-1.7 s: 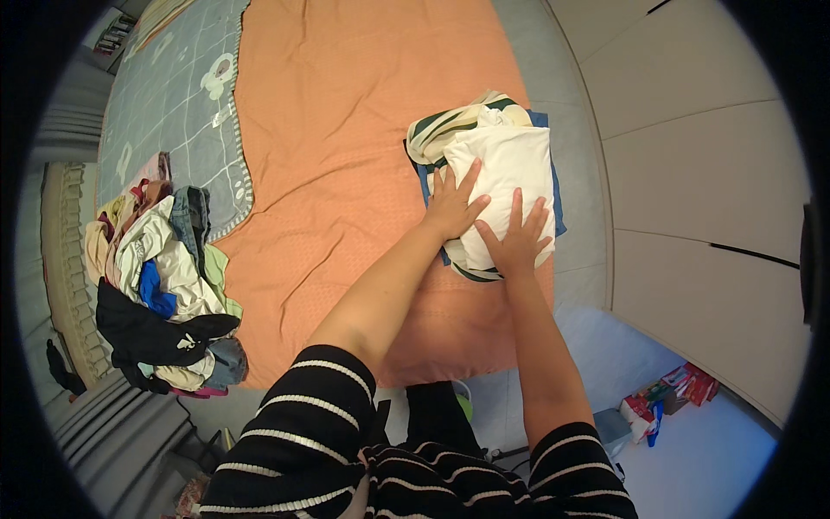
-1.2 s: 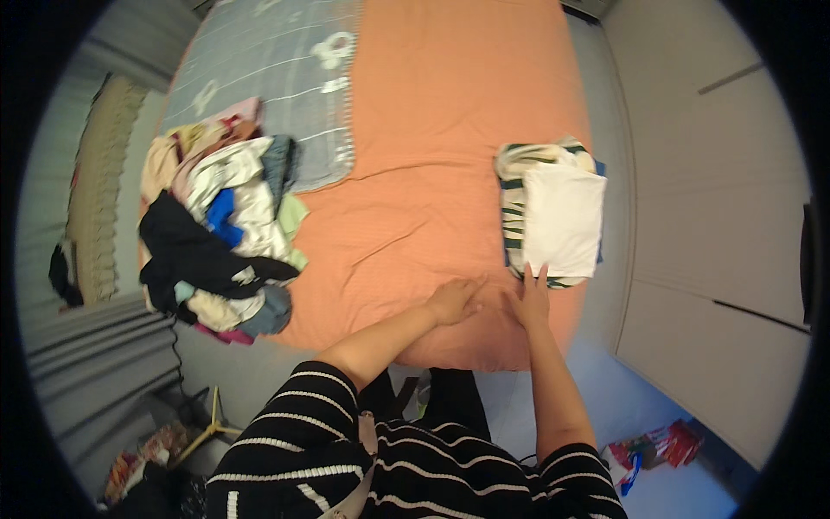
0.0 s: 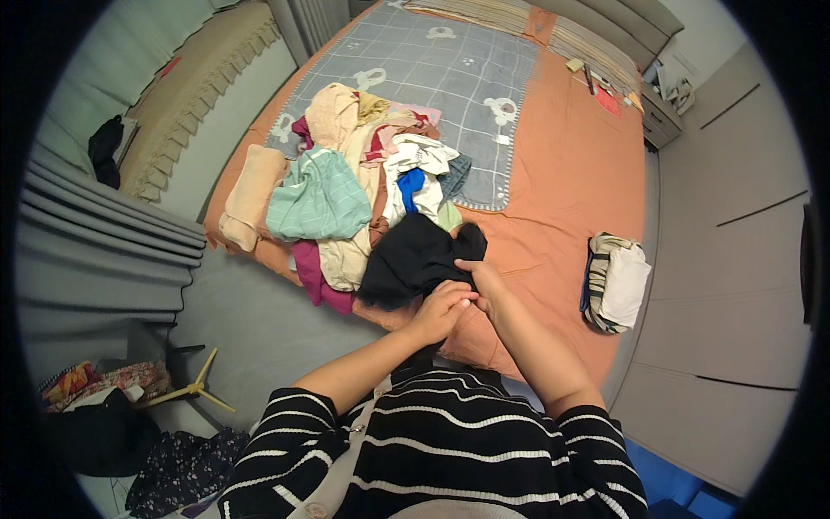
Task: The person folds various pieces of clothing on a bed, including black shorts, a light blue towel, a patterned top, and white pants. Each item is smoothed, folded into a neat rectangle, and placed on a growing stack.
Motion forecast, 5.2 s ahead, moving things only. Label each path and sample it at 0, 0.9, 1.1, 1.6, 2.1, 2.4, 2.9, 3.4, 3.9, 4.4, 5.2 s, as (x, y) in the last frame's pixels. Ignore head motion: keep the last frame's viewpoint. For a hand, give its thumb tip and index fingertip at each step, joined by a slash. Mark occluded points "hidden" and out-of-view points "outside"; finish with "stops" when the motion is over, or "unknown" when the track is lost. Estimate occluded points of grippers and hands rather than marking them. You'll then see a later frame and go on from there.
black shorts with white logo: (415, 259) (552, 303) (560, 303) (549, 303) (523, 285) (519, 300) (552, 288) (559, 307) (550, 300) (547, 297) (548, 304)
left hand: (467, 302)/(474, 296) (568, 273)/(574, 269) (581, 282)/(586, 278) (508, 219)/(526, 200) (501, 215)/(505, 210) (487, 230)/(496, 227) (495, 239)/(511, 235) (550, 263)/(561, 255) (486, 232)/(500, 230) (436, 241)/(447, 236) (474, 236)/(487, 230)
right hand: (456, 259)/(452, 259) (571, 333)/(600, 292) (568, 329)/(583, 303) (611, 330)/(614, 320) (574, 362)/(580, 354) (569, 377)/(571, 365) (633, 315)/(634, 314) (607, 333)/(622, 331) (631, 320)/(636, 312) (647, 320)/(644, 313) (638, 331)/(638, 320)

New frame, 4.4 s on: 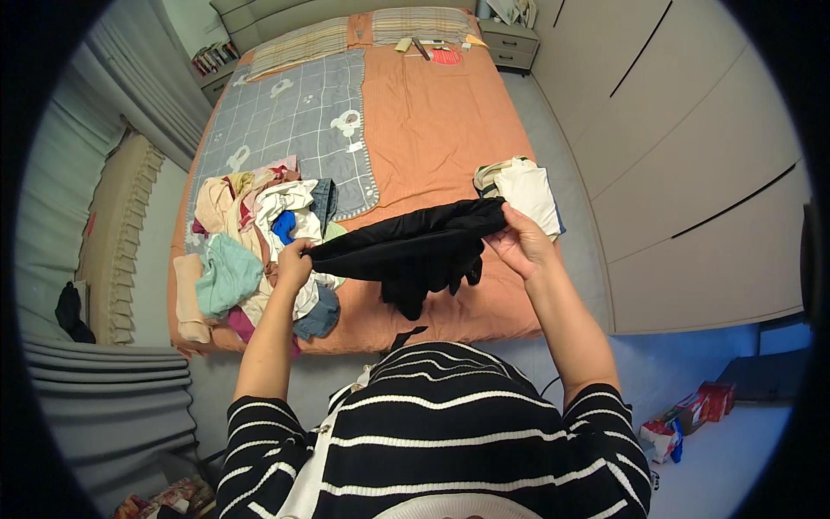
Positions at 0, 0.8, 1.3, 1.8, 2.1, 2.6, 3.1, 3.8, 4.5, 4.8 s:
black shorts with white logo: (415, 249) (418, 255) (405, 259) (397, 261) (388, 255) (396, 246) (415, 243) (411, 231) (389, 258) (404, 264)
left hand: (304, 256)/(311, 247) (312, 235)/(318, 225) (337, 246)/(345, 238) (362, 223)/(364, 214) (320, 210)/(321, 200) (318, 232)/(318, 225) (381, 224)/(378, 216) (333, 214)/(341, 207) (354, 216)/(358, 209) (399, 234)/(394, 222)
right hand: (501, 208)/(496, 205) (539, 228)/(533, 218) (462, 223)/(456, 215) (412, 241)/(413, 237) (435, 247)/(438, 241) (463, 212)/(459, 208) (415, 207)/(409, 189) (473, 186)/(466, 185) (436, 214)/(435, 217) (423, 221)/(422, 209)

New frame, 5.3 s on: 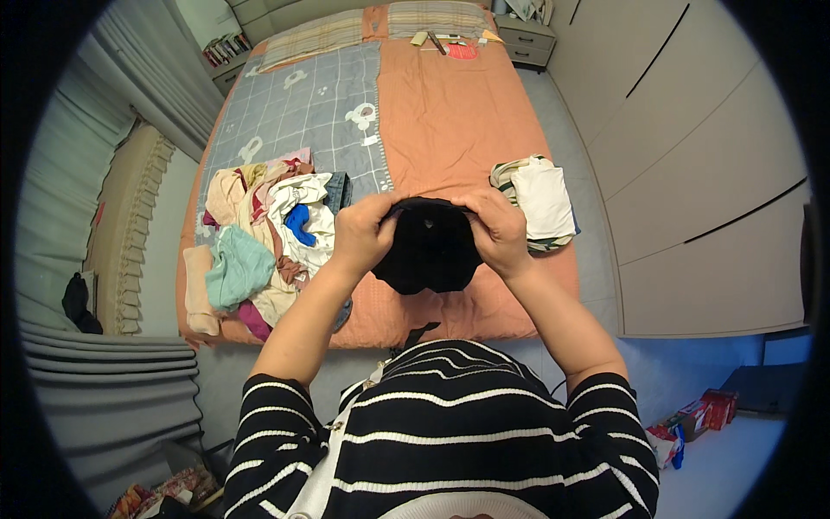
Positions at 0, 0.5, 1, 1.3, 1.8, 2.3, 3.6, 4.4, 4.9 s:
black shorts with white logo: (427, 247) (427, 265) (426, 281) (425, 253) (417, 232) (438, 259) (420, 244) (424, 225) (434, 173)
left hand: (394, 212)/(403, 190) (413, 221)/(411, 217) (426, 259)/(427, 258) (393, 197)/(394, 191) (342, 200)/(343, 190) (407, 233)/(412, 203) (352, 211)/(368, 196) (355, 172)/(367, 154) (312, 148)/(323, 133)
right hand: (468, 210)/(458, 201) (446, 223)/(443, 208) (433, 227)/(436, 218) (455, 224)/(443, 210) (512, 201)/(498, 188) (457, 212)/(448, 202) (506, 212)/(493, 203) (491, 196)/(497, 194) (561, 144)/(549, 124)

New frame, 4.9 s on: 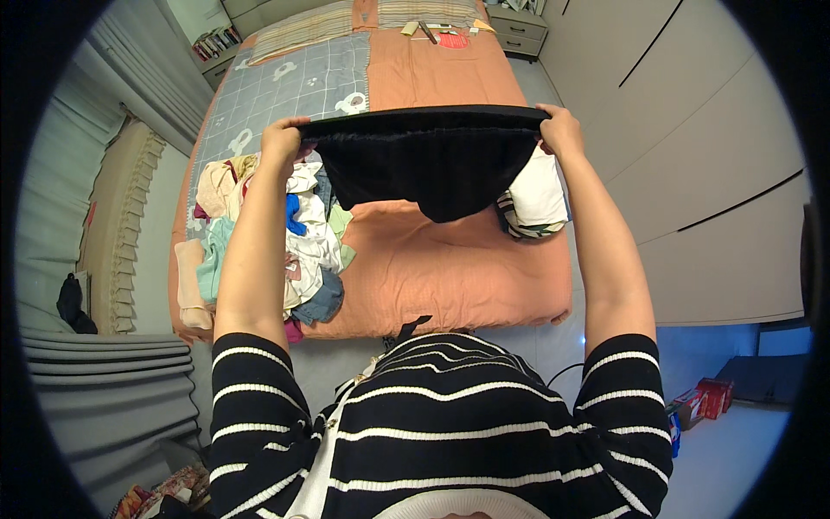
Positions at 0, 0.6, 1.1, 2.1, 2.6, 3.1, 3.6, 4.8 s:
black shorts with white logo: (421, 158) (419, 248) (420, 259) (418, 223) (406, 121) (420, 228) (422, 252) (393, 222)
left hand: (299, 136)/(310, 121) (383, 313)/(378, 310) (396, 340)/(400, 329) (340, 222)/(344, 209) (297, 123)/(311, 105) (381, 301)/(381, 290) (396, 332)/(399, 319) (398, 253)/(405, 250)
right hand: (551, 128)/(539, 109) (489, 292)/(482, 276) (483, 301)/(478, 292) (505, 192)/(497, 181) (515, 95)/(503, 83) (497, 276)/(487, 263) (492, 302)/(488, 297) (421, 276)/(425, 253)

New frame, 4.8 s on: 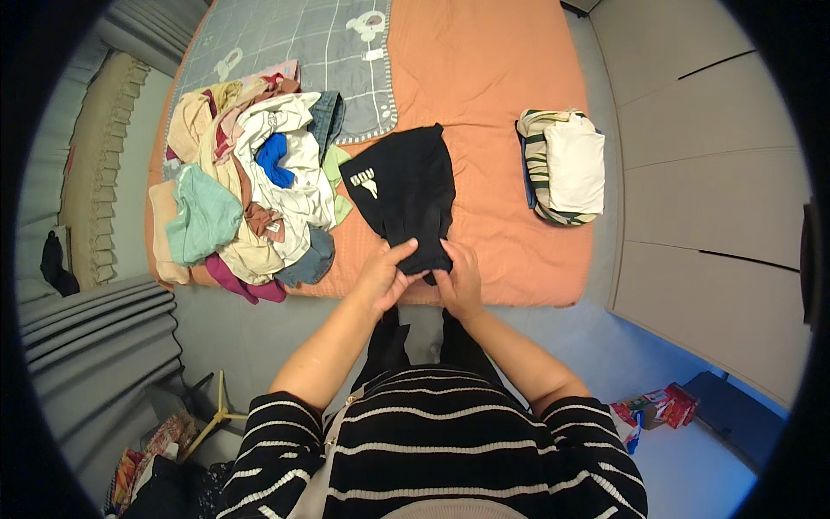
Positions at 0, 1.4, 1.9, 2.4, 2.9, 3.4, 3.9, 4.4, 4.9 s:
black shorts with white logo: (407, 195) (455, 216) (436, 208) (454, 147) (441, 245) (442, 229) (441, 228) (419, 221) (472, 219)
left hand: (410, 240)/(418, 234) (383, 186)/(375, 171) (400, 68)/(412, 80) (394, 173)/(401, 165) (408, 278)/(406, 282) (398, 230)/(375, 228) (402, 247)/(398, 239) (397, 241)/(407, 241) (465, 222)/(464, 214)
right hand: (434, 269)/(443, 242) (543, 245)/(534, 218) (540, 120)/(540, 115) (505, 222)/(514, 199) (470, 300)/(475, 293) (481, 240)/(497, 236) (471, 251)/(478, 245) (398, 261)/(396, 239) (493, 224)/(480, 218)

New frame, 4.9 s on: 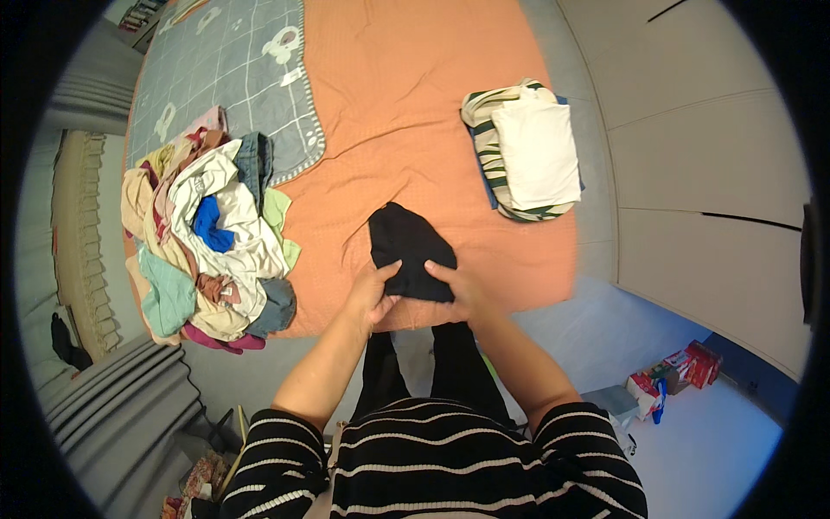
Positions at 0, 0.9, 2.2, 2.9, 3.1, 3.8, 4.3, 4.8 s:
black shorts with white logo: (411, 252) (538, 126) (526, 155) stops
light blue towel: (166, 289) (166, 289) (166, 289) (153, 290) (126, 326) (260, 246) (313, 281) (349, 243)
left hand: (401, 259)/(403, 245) (540, 168)/(538, 141) (415, 271)/(408, 240) (158, 299)/(160, 295) (127, 336)/(121, 313) (239, 308)/(264, 265) (308, 326)/(320, 287) (139, 235)/(147, 226)
right hand: (432, 258)/(422, 247) (531, 171)/(551, 148) (453, 261)/(459, 239) (321, 329)/(319, 303) (270, 314)/(279, 291) (300, 353)/(283, 339) (360, 254)/(362, 265) (609, 200)/(598, 201)

